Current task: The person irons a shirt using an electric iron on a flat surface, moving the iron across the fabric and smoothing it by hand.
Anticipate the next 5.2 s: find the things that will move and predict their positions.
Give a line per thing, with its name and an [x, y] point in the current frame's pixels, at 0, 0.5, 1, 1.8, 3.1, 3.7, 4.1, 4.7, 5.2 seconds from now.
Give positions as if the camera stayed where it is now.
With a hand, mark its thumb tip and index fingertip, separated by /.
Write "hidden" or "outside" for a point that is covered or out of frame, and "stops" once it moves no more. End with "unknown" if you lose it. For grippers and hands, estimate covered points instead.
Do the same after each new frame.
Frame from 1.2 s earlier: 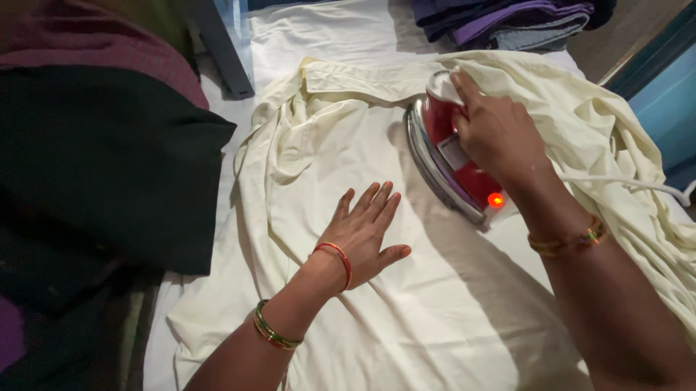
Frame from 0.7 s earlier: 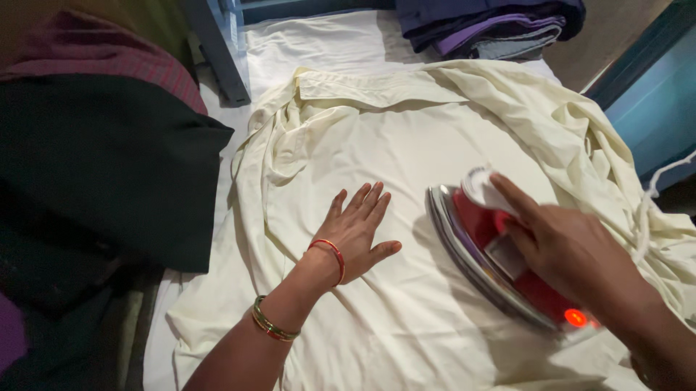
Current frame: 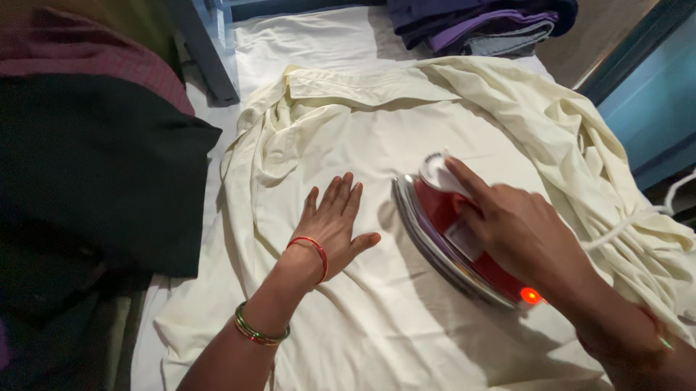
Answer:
red and white electric iron: [461, 234] [396, 156] [399, 169] [484, 295] [364, 201] [470, 302] [458, 297] [352, 248] [401, 285]
left hand: [378, 236]/[356, 182] [376, 232]/[349, 179] [374, 229]/[348, 178] [352, 222]/[335, 181] [292, 214]/[293, 193] [291, 214]/[294, 187] [295, 208]/[300, 183] [264, 203]/[283, 180] [264, 198]/[279, 183]
right hand: [459, 207]/[448, 159] [391, 120]/[387, 79] [397, 138]/[393, 92] [499, 278]/[467, 226] [377, 171]/[345, 123] [501, 303]/[443, 237] [492, 300]/[433, 237] [362, 228]/[302, 189] [416, 268]/[357, 219]

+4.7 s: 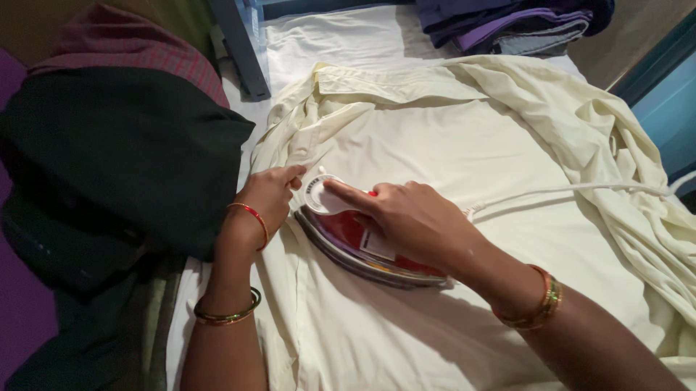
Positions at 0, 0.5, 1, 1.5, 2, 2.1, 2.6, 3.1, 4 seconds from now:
red and white electric iron: [368, 237] [414, 277] [498, 326] [421, 256] [366, 189] [368, 192] [459, 259] [500, 293] [426, 140]
left hand: [285, 191]/[305, 169] [285, 186]/[300, 173] [304, 183]/[304, 172] [300, 182]/[313, 169] [289, 178]/[300, 149] [287, 182]/[301, 150] [305, 183]/[305, 156] [394, 228]/[376, 179] [393, 231]/[373, 178]
right hand: [379, 219]/[323, 177] [430, 261]/[374, 209] [537, 345]/[493, 275] [435, 239]/[401, 184] [380, 159]/[344, 112] [379, 162]/[346, 115] [477, 237]/[445, 185] [511, 271]/[500, 215] [423, 108]/[423, 67]

